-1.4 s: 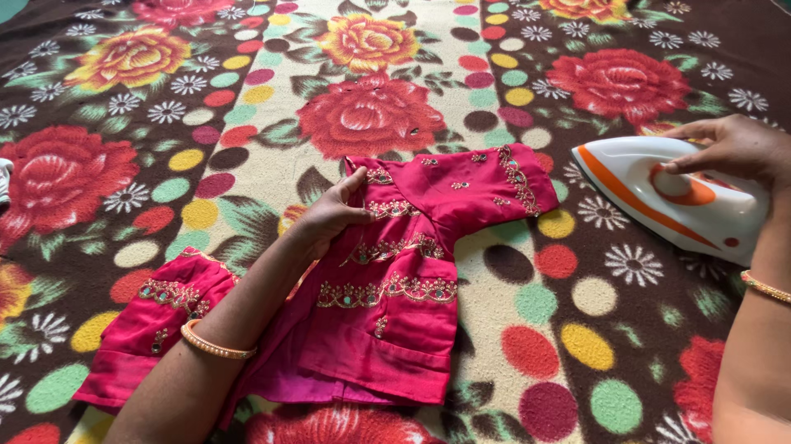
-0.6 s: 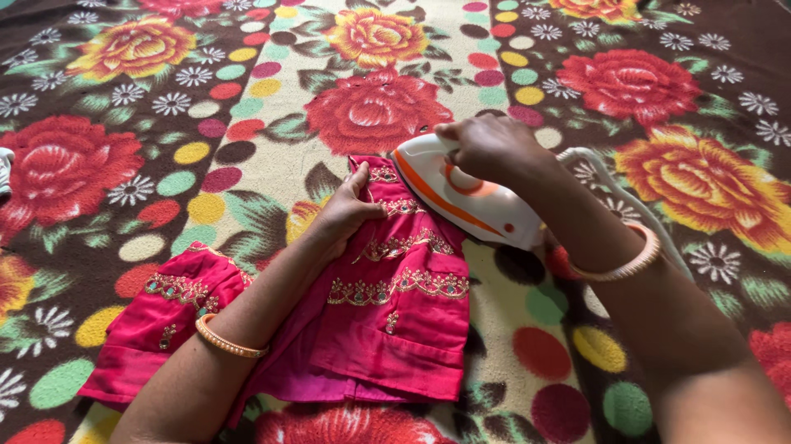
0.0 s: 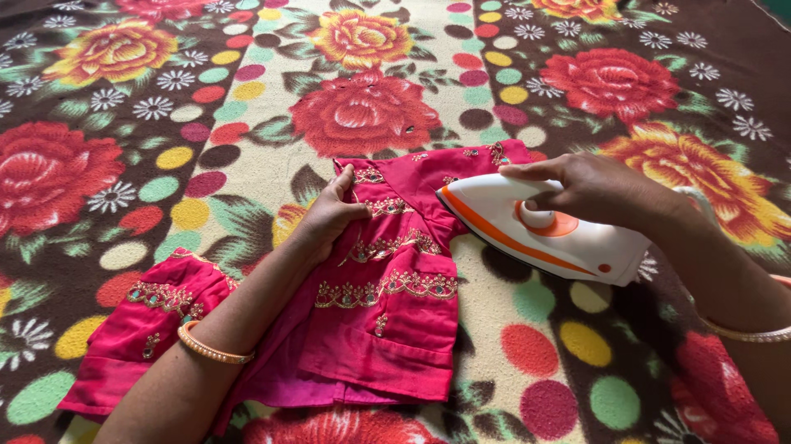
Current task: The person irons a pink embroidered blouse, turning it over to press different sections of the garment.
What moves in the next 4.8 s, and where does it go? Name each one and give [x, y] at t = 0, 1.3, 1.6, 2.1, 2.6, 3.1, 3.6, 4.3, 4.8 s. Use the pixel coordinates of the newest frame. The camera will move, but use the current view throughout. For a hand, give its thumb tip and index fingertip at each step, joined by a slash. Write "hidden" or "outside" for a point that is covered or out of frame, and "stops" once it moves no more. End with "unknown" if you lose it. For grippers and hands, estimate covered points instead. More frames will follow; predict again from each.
white and orange iron: [544, 228] [514, 201] [497, 181] [630, 244] [695, 235] stops
pink embroidered blouse: [340, 286] [343, 287] [343, 287] [343, 287] [343, 287] [335, 295] [364, 280] [306, 134] [319, 184]
left hand: [369, 213]/[349, 167] [406, 188]/[404, 161] [429, 208]/[413, 170] [433, 213]/[438, 186] [298, 192]/[292, 164] [163, 283]/[158, 252] [187, 221]/[188, 203] [85, 117]/[96, 110] [419, 280]/[424, 240]
right hand: [518, 208]/[503, 173] [498, 168]/[487, 143] [477, 150]/[467, 131] [612, 219]/[604, 185] [639, 155]/[619, 143] [497, 184]/[504, 124] [521, 168]/[501, 114] [611, 178]/[597, 171] [675, 220]/[674, 201]

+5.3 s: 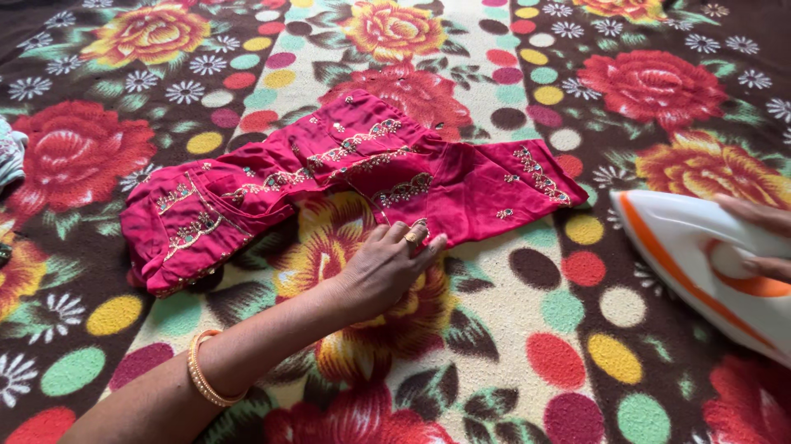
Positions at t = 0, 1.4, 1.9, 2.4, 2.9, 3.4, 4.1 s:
white and orange iron: hidden [472, 225] [474, 236] [477, 234] [466, 202] [490, 291] [471, 181]
left hand: [412, 272]/[442, 234] [401, 274]/[419, 258] stops

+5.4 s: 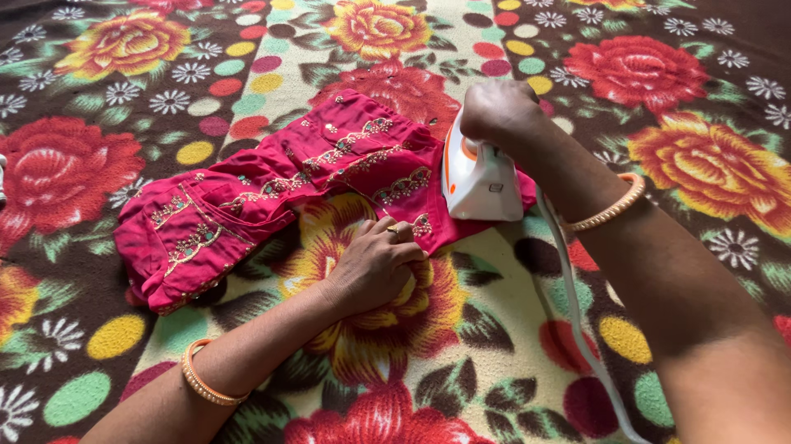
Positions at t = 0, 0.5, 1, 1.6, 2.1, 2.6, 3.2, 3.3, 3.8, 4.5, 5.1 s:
white and orange iron: [480, 168] [538, 290] [635, 319] [613, 210] [686, 220] [707, 234] [601, 204] [600, 200] [610, 215] [661, 275] [564, 166]
left hand: [406, 274]/[421, 259] [396, 227]/[406, 229] [485, 201]/[486, 164] [497, 214]/[491, 172] [500, 215]/[509, 181] [403, 275]/[426, 252] [508, 221]/[486, 171] [504, 220]/[482, 171] [462, 211]/[453, 174] [452, 217]/[443, 176] [450, 218]/[454, 178]
right hand: [474, 127]/[477, 111] [539, 252]/[501, 208] [637, 298]/[611, 232] [610, 188]/[592, 145] [684, 202]/[672, 151] [703, 213]/[689, 162] [594, 189]/[575, 140] [590, 184]/[571, 135] [605, 201]/[586, 151] [658, 267]/[624, 204] [549, 147]/[537, 103]

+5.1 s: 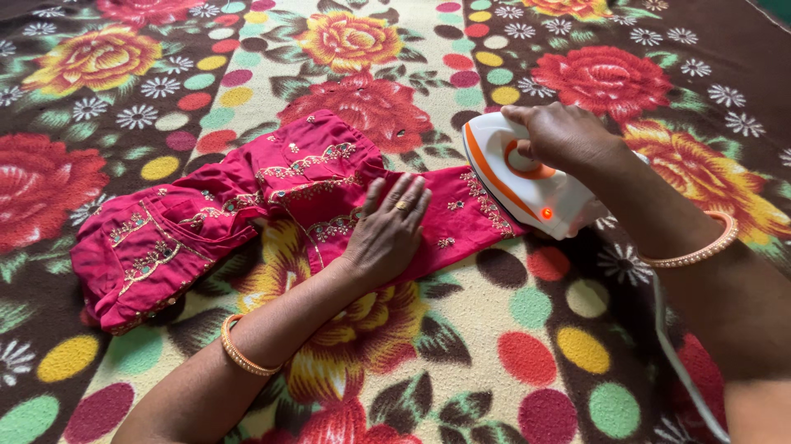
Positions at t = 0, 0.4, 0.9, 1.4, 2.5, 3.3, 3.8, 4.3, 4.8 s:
white and orange iron: [531, 175] [588, 247] [581, 237] [538, 189] [565, 290] [549, 245] [528, 235] [488, 228] [459, 213]
left hand: [419, 227]/[424, 187] [433, 234]/[419, 190] [433, 234]/[417, 189] [432, 235]/[419, 190] [433, 235]/[419, 190] [432, 236]/[414, 187] [404, 215]/[393, 176] [379, 215]/[374, 174] [372, 211]/[370, 173]
right hand: [517, 156]/[505, 112] [583, 236]/[558, 179] [575, 225]/[552, 173] [530, 172]/[519, 126] [555, 281]/[510, 232] [554, 227]/[519, 180] [519, 210]/[496, 171] [473, 203]/[451, 162] [441, 180]/[429, 145]

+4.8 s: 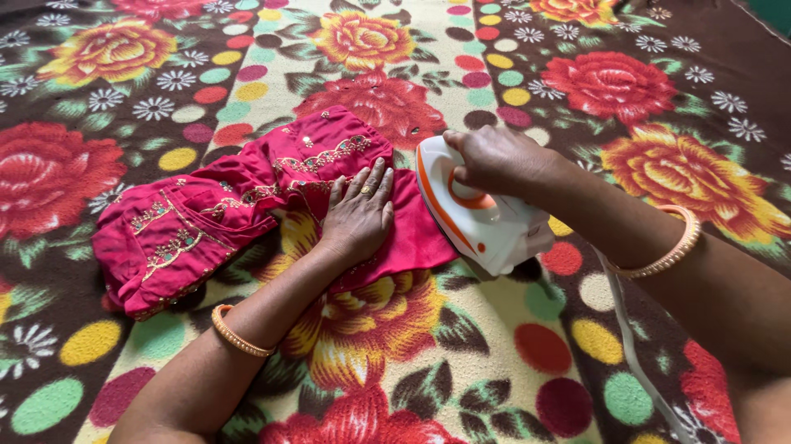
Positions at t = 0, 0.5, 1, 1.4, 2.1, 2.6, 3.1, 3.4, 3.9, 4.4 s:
white and orange iron: [477, 207] [532, 298] [449, 221] [443, 273] [557, 240] [551, 232] [608, 296] [528, 246] [504, 262] [479, 249]
left hand: [389, 205]/[386, 169] [390, 205]/[385, 166] [380, 189]/[373, 158] [377, 184]/[371, 156] [400, 203]/[388, 162] [439, 240]/[423, 193] [417, 207]/[420, 178] [408, 205]/[405, 171] [396, 198]/[390, 162] [389, 194]/[387, 164]
right hand: [460, 174]/[448, 140] [514, 267]/[490, 217] [432, 182]/[440, 151] [427, 228]/[437, 204] [544, 218]/[524, 178] [540, 212]/[516, 169] [587, 274]/[559, 222] [505, 221]/[488, 179] [481, 230]/[466, 182] [461, 224]/[438, 177]

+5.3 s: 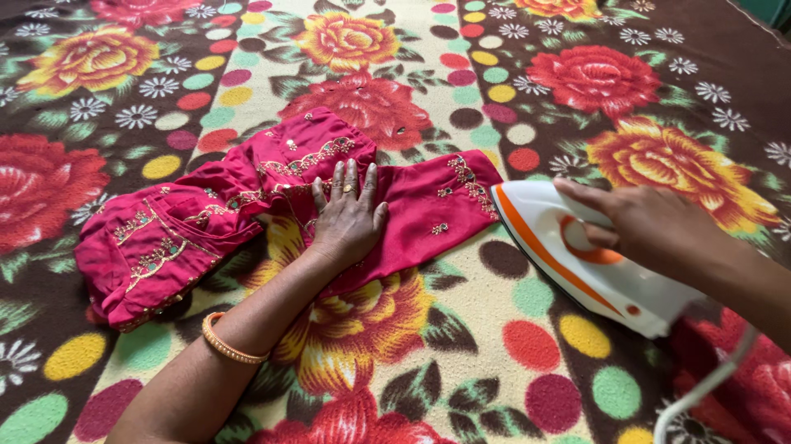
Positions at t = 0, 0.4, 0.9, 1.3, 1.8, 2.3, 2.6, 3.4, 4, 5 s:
white and orange iron: [591, 254] [533, 180] [552, 202] [657, 204] [668, 205] [668, 205] [668, 205] [669, 209] [477, 242] [452, 229]
pink embroidered blouse: [294, 196] [294, 196] [294, 196] [294, 196] [294, 204] [345, 221] [325, 242] [327, 251] [313, 254] [306, 252]
left hand: [385, 203]/[369, 164] [384, 201]/[369, 163] [385, 205]/[383, 172] [357, 278]/[352, 229] [332, 275]/[332, 265] [322, 134]/[314, 105] [365, 191]/[362, 156] [399, 200]/[384, 177] [418, 312]/[420, 266] [387, 300]/[379, 291]
right hand: [589, 242]/[560, 187] [523, 164]/[506, 125] [547, 183]/[525, 144] [657, 178]/[628, 146] [491, 206]/[494, 199] [538, 118]/[535, 115] [435, 153]/[439, 138] [636, 165]/[648, 126] [456, 216]/[435, 175] [449, 198]/[416, 172]

